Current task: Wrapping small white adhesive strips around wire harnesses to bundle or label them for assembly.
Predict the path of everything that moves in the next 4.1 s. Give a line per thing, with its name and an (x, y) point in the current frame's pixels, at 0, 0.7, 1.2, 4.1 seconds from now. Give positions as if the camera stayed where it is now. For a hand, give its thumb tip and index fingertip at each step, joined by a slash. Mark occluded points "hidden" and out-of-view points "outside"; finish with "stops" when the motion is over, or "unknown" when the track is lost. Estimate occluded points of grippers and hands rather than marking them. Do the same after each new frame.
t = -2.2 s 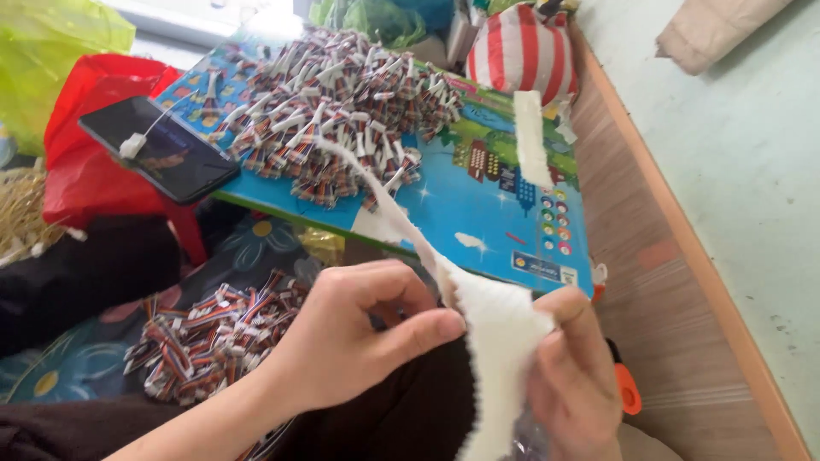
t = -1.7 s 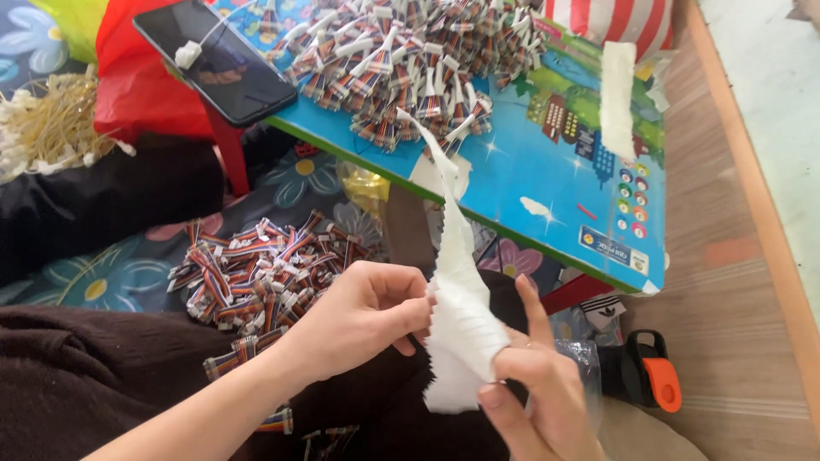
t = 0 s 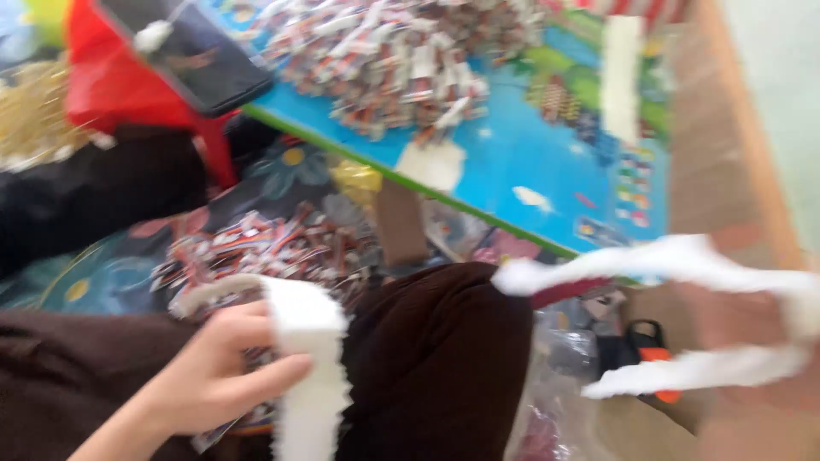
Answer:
long serrated strip of overlapping white adhesive pieces: (724, 271) (551, 413) (445, 382) (560, 168)
long serrated strip of overlapping white adhesive pieces: (305, 327) (402, 254) (276, 180) (545, 296)
left hand: (302, 369)/(320, 359) (424, 404)/(428, 274) (337, 381)/(306, 210) (472, 428)/(456, 420)
right hand: outside (708, 449)/(703, 422) (586, 436)/(546, 375) (614, 243)/(579, 206)

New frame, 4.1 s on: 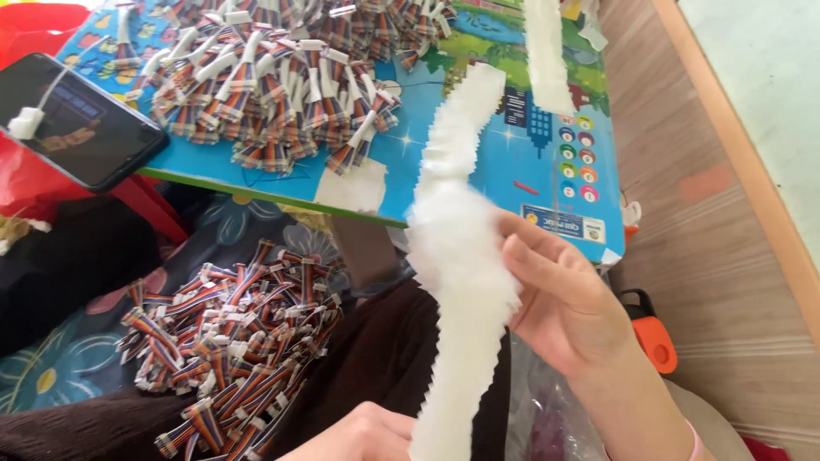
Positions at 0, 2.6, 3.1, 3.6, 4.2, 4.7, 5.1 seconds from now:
long serrated strip of overlapping white adhesive pieces: (468, 314) (553, 264) stops
multicolored wire harness with white connectors: hidden hidden hidden hidden (239, 411) (328, 441) (542, 365)

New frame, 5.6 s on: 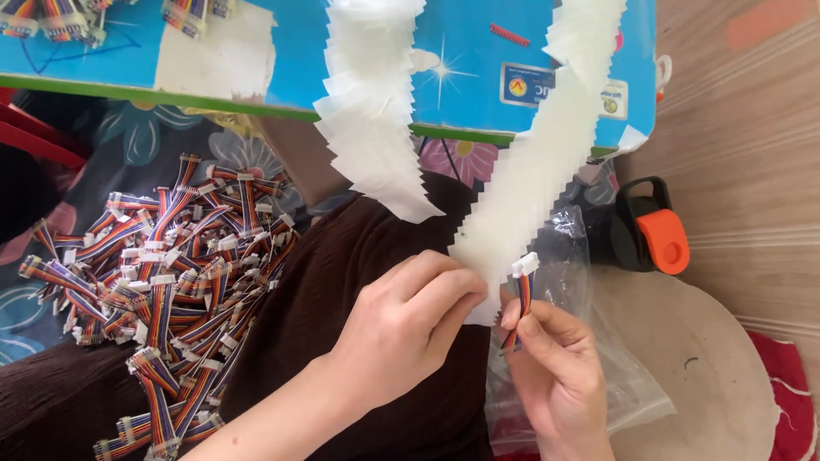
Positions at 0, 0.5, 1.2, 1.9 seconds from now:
multicolored wire harness with white connectors: (521, 302) (536, 308) (553, 315) (411, 369)
small white adhesive piece: (484, 309) (463, 366) (432, 451) (329, 386)
left hand: (475, 297)/(477, 289) (453, 378)/(461, 357) outside/(419, 450) (307, 397)/(319, 395)
right hand: (528, 323)/(513, 318) (541, 331)/(530, 331) (554, 329)/(545, 331) (421, 392)/(397, 404)

